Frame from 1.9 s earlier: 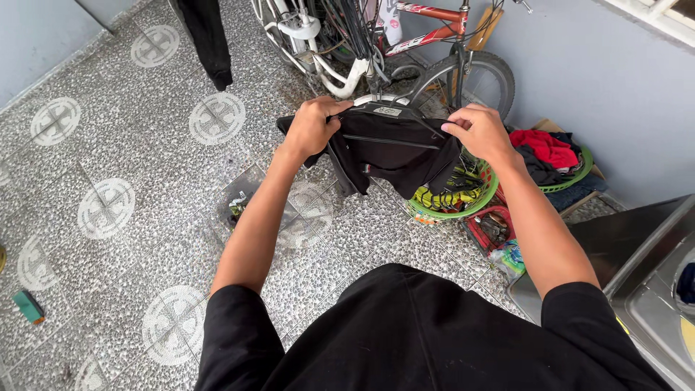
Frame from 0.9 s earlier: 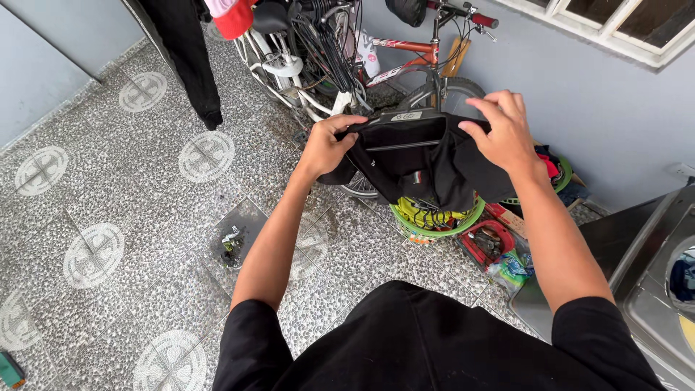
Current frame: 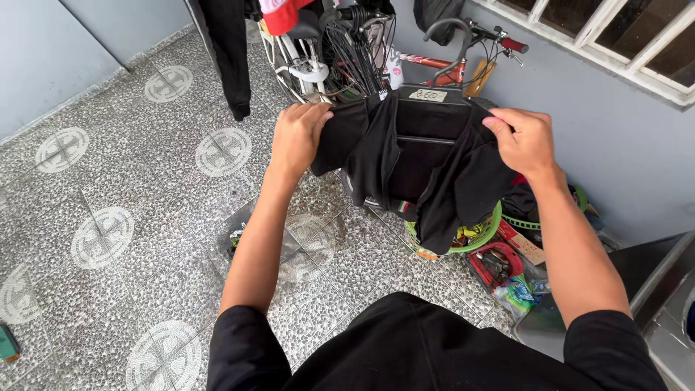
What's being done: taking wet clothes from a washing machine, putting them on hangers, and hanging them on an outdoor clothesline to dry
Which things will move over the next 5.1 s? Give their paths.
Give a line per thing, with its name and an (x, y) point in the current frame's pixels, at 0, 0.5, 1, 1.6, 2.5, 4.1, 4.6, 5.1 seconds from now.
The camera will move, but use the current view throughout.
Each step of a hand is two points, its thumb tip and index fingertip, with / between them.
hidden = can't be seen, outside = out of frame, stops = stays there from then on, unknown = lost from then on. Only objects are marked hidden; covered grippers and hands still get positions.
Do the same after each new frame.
black cycling jersey: (413, 161) (404, 158) (394, 111) outside outside outside stops
gray plastic hanger with label: (429, 96) (409, 94) outside outside outside outside stops
left hand: (330, 115)/(330, 105) (334, 112)/(330, 100) (307, 1)/outside outside outside outside unknown
right hand: (488, 119)/(488, 116) (481, 103)/(472, 102) (459, 39)/outside outside outside outside (436, 279)/(443, 274) outside

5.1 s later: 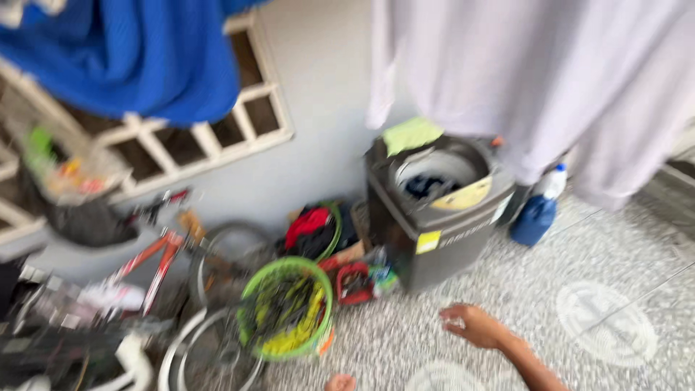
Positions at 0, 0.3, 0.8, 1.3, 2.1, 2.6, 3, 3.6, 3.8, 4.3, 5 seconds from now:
lavender sweatshirt on black hanger: (532, 76) (532, 76) outside outside (160, 154) outside outside outside outside outside outside
left hand: (354, 350)/(351, 353) (420, 160)/(404, 141) outside outside unknown
right hand: (444, 323)/(441, 316) outside outside outside outside outside outside outside outside outside (249, 318)/(217, 281)

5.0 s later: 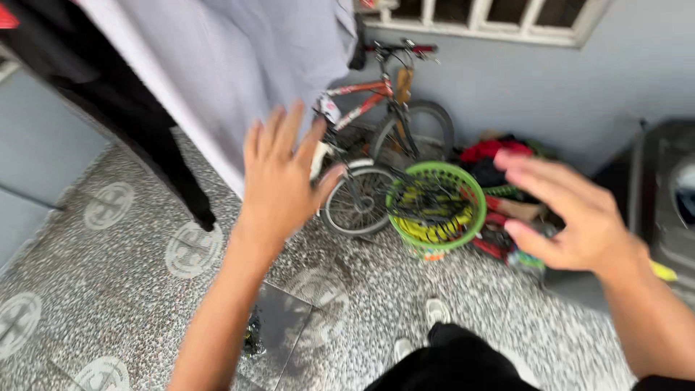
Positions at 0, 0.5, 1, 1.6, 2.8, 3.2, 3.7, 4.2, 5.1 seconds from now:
beige drawstring pants: hidden hidden outside outside (681, 243) outside outside outside outside
left hand: (340, 166)/(319, 121) (466, 351)/(458, 343) (521, 366)/(506, 361) (694, 278)/(682, 268) outside/(694, 208) outside/(692, 218) outside outside outside
right hand: (505, 209)/(513, 153) (547, 384)/(546, 376) outside outside (689, 248)/(694, 251) outside outside outside outside

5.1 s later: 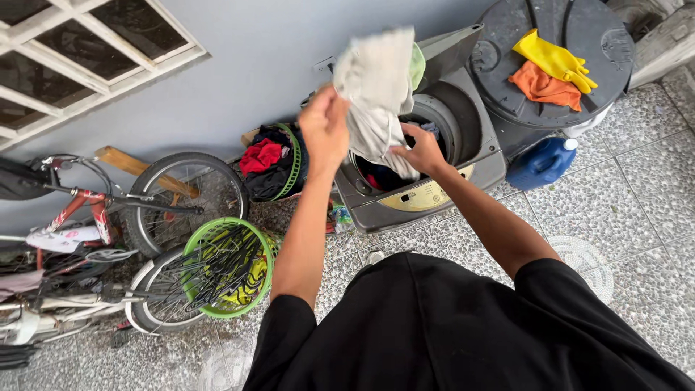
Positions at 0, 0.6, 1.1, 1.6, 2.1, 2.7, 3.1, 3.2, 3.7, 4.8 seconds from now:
beige drawstring pants: (375, 98) (287, 144) outside outside outside outside outside outside outside outside
left hand: (342, 97)/(348, 88) (181, 100)/(177, 80) outside outside outside outside outside outside outside outside
right hand: (386, 152)/(397, 120) (372, 144)/(375, 132) (284, 245)/(256, 207) outside outside outside outside outside/(91, 386) (69, 356)/(83, 352) (27, 348)/(33, 338)

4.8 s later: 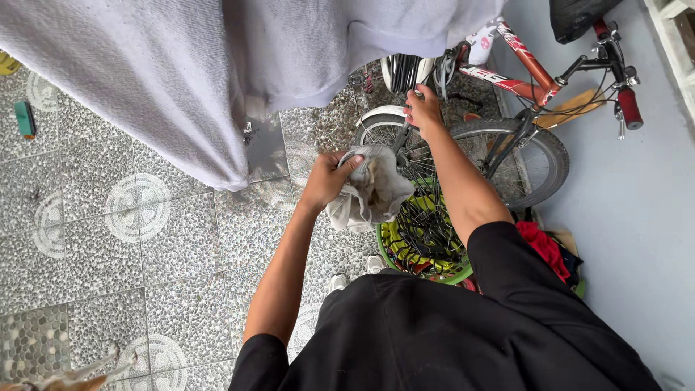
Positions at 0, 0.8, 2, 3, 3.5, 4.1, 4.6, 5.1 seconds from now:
beige drawstring pants: (371, 190) (364, 197) (357, 211) (352, 202) (350, 211) (350, 204) (407, 173) (398, 145)
black clip hanger: hidden (441, 74) (445, 69) (460, 65) (468, 58) (449, 56) (461, 50) (468, 38)
left hand: (367, 157)/(357, 175) (367, 169)/(355, 187) (356, 176)/(349, 191) (348, 170)/(336, 188) (347, 176)/(350, 184) (354, 172)/(346, 188) (448, 104)/(426, 33) (436, 51)/(432, 51)
right hand: (411, 90)/(417, 86) (440, 78)/(430, 88) (459, 78)/(446, 89) (470, 69)/(458, 79) (488, 46)/(477, 66) (456, 76)/(446, 89) (443, 90)/(448, 98) (448, 76)/(438, 79)

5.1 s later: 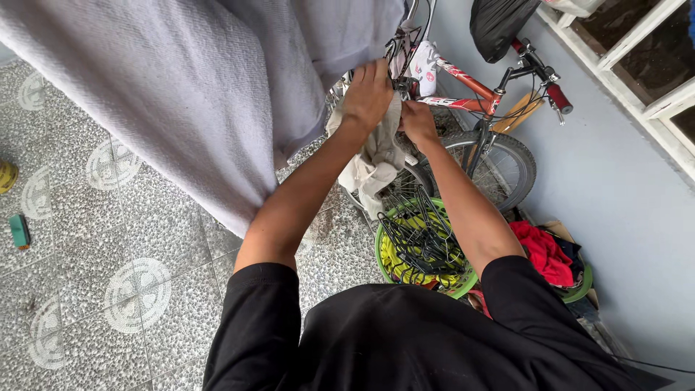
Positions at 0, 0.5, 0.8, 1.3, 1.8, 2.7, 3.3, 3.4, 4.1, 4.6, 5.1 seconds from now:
lavender sweatshirt on black hanger: (206, 87) (206, 87) (206, 87) (206, 87) (206, 87) (206, 87) (206, 87) (206, 87) (149, 27) outside (122, 13)
beige drawstring pants: (371, 163) (341, 150) (307, 164) (281, 172) (293, 178) (289, 174) (281, 177) (284, 177) (331, 167) (341, 151) (326, 140)
black clip hanger: (407, 71) (397, 70) (399, 70) (397, 76) (401, 80) (392, 92) (390, 88) (390, 89) hidden hidden hidden
left hand: (383, 83)/(379, 83) (315, 72)/(303, 64) (275, 76)/(260, 70) (250, 90)/(231, 84) (252, 93)/(231, 84) (250, 100)/(229, 84) (251, 108)/(231, 94) (256, 107)/(236, 91) (326, 104)/(322, 103) (325, 85)/(323, 81) (307, 72)/(301, 64)
right hand: (400, 102)/(393, 107) (405, 96)/(398, 107) (411, 95)/(403, 107) (418, 94)/(408, 108) (424, 97)/(413, 110) (393, 114)/(388, 121) (387, 108)/(387, 117) (384, 108)/(394, 109) (342, 61)/(352, 49) (356, 103)/(352, 91) (350, 116)/(357, 107)

